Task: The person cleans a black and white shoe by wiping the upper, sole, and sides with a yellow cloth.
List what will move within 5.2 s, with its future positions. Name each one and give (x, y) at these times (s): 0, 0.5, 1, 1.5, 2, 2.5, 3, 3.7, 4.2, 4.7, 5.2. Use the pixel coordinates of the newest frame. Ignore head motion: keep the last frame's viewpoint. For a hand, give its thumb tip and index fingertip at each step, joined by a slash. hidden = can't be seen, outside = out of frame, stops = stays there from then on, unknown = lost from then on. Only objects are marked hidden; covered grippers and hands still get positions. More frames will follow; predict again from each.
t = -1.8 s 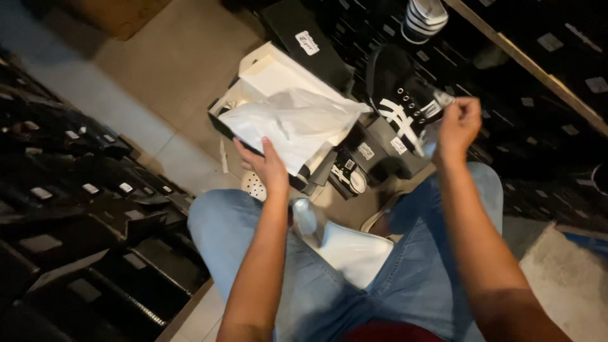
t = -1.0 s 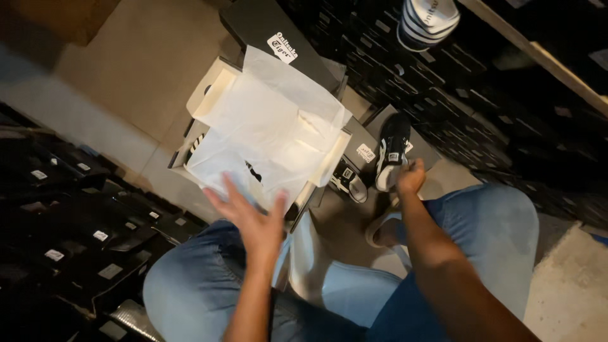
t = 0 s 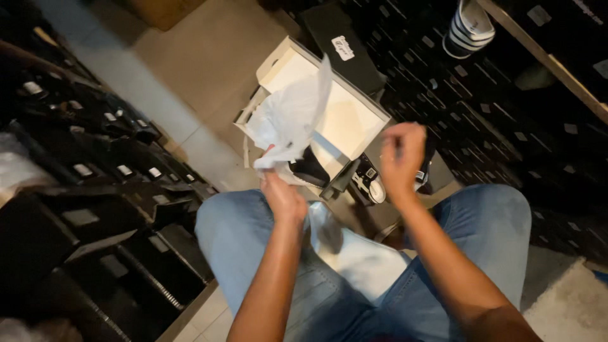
black shoebox with white interior: (313, 119) (329, 130) (335, 125) (337, 116) (330, 121) (337, 118) (334, 124) (340, 117) (339, 108) (412, 125) (423, 316)
white tissue paper sheet: (290, 119) (239, 112) (255, 131) (262, 140) (278, 135) (285, 133) (285, 135) (295, 124) (288, 119) (334, 94) (529, 172)
black sneaker with white stripes: (309, 168) (309, 152) (314, 122) (309, 123) (361, 113) (463, 149) (423, 137) (411, 145) (417, 158) hidden hidden
left hand: (261, 146)/(261, 149) (255, 160)/(268, 156) (257, 162)/(273, 152) (322, 163)/(324, 172) (314, 161)/(311, 170) (324, 164)/(312, 171) (313, 173)/(308, 186) (317, 163)/(306, 162) (308, 152)/(294, 157) (342, 164)/(339, 157) (371, 243)/(366, 239)
right hand: (392, 144)/(386, 140) (315, 194)/(318, 160) (329, 171)/(332, 150) (321, 179)/(327, 154) (413, 116)/(406, 100) (478, 154)/(499, 145) (408, 163)/(410, 149) (386, 183)/(393, 171) (541, 138)/(545, 133) outside (525, 280)/(519, 229)

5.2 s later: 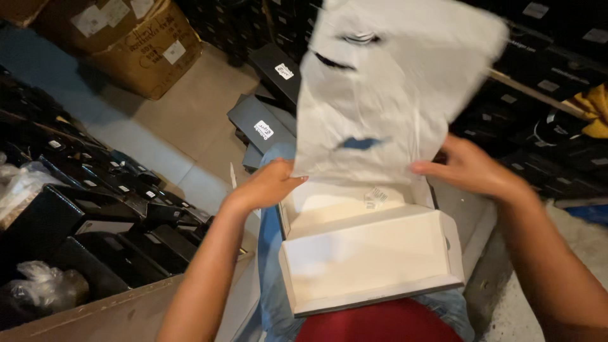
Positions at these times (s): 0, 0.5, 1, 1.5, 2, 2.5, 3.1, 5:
black shoebox with white interior: (366, 237) (364, 239) (362, 231) (373, 240) (381, 240) (380, 236) (380, 226) (381, 226)
white tissue paper sheet: (385, 95) (345, 130) (342, 136) (357, 144) (368, 136) (363, 157) (343, 164) (419, 62)
left hand: (305, 181)/(307, 186) (295, 171)/(299, 177) (315, 174)/(305, 177) (313, 179)/(308, 184) (320, 183)/(315, 183) (306, 168)/(305, 166) (293, 160)/(296, 156) outside
right hand: (416, 175)/(409, 144) (385, 129)/(385, 128) (371, 146)/(378, 121) (389, 185)/(388, 182) (386, 189)/(398, 146) (379, 203)/(378, 155) (423, 175)/(420, 131) outside

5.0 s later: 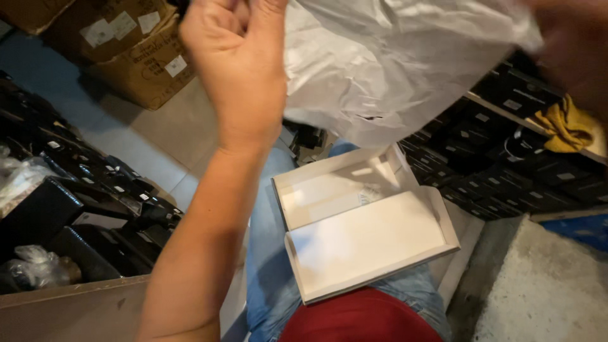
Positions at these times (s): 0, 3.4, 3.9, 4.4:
white tissue paper sheet: (389, 62) (342, 133) (342, 129) (341, 123)
left hand: outside (364, 215)/(378, 206) (313, 180)/(302, 197) (307, 150)/(309, 149)
right hand: (562, 24)/(553, 8) (367, 69)/(371, 64) unknown

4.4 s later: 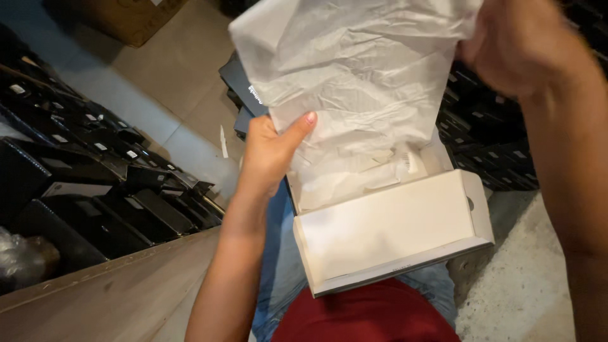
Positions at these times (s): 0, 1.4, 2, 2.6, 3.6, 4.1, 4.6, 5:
black shoebox with white interior: (385, 204) (370, 157) (371, 171) (357, 172) (341, 168) (341, 167) (357, 166) (363, 171)
white tissue paper sheet: (361, 90) (329, 128) (303, 165) (299, 176) (285, 173) (286, 173) (298, 190) (303, 191)
left hand: (314, 123)/(317, 121) (308, 129)/(314, 118) (294, 189)/(292, 162) (290, 196)/(286, 158) (294, 200)/(291, 160) (298, 190)/(296, 154) (296, 205)/(279, 167) (301, 148)/(282, 130)

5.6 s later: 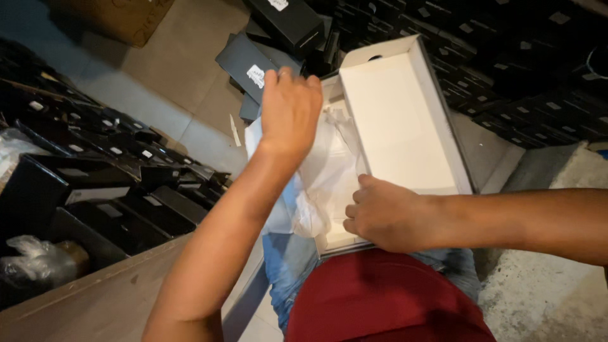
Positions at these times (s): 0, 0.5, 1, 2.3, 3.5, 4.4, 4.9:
white tissue paper sheet: (309, 176) (295, 168) (292, 177) (304, 172) (307, 177) (298, 174) (302, 168)
left hand: (303, 102)/(309, 100) (343, 202)/(336, 170) (349, 213)/(334, 172) (293, 215)/(306, 222) (313, 172)/(318, 168) (337, 249)/(331, 237) (361, 213)/(367, 208)
right hand: (373, 230)/(373, 232) (372, 230)/(373, 233) (314, 152)/(317, 156) (332, 170)/(335, 177) (345, 227)/(355, 230) (345, 160)/(354, 164) (337, 118)/(332, 119)

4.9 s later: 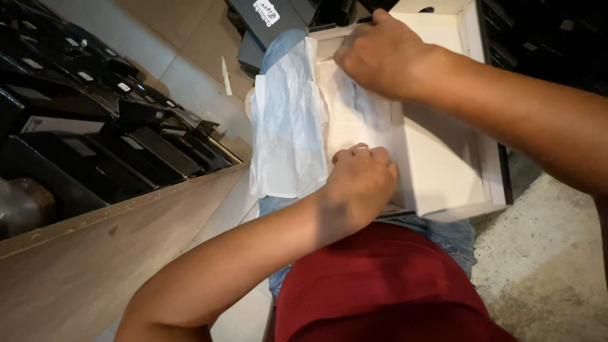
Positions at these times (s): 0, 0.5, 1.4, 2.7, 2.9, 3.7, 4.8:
white tissue paper sheet: (318, 123) (320, 119) (314, 118) (309, 118) (309, 117) (302, 109) (312, 121)
left hand: (378, 181)/(382, 177) (373, 188)/(382, 178) (362, 201)/(359, 201) (359, 192)/(365, 194) (355, 194)/(365, 197) (347, 116)/(340, 52) (271, 103)/(245, 77)

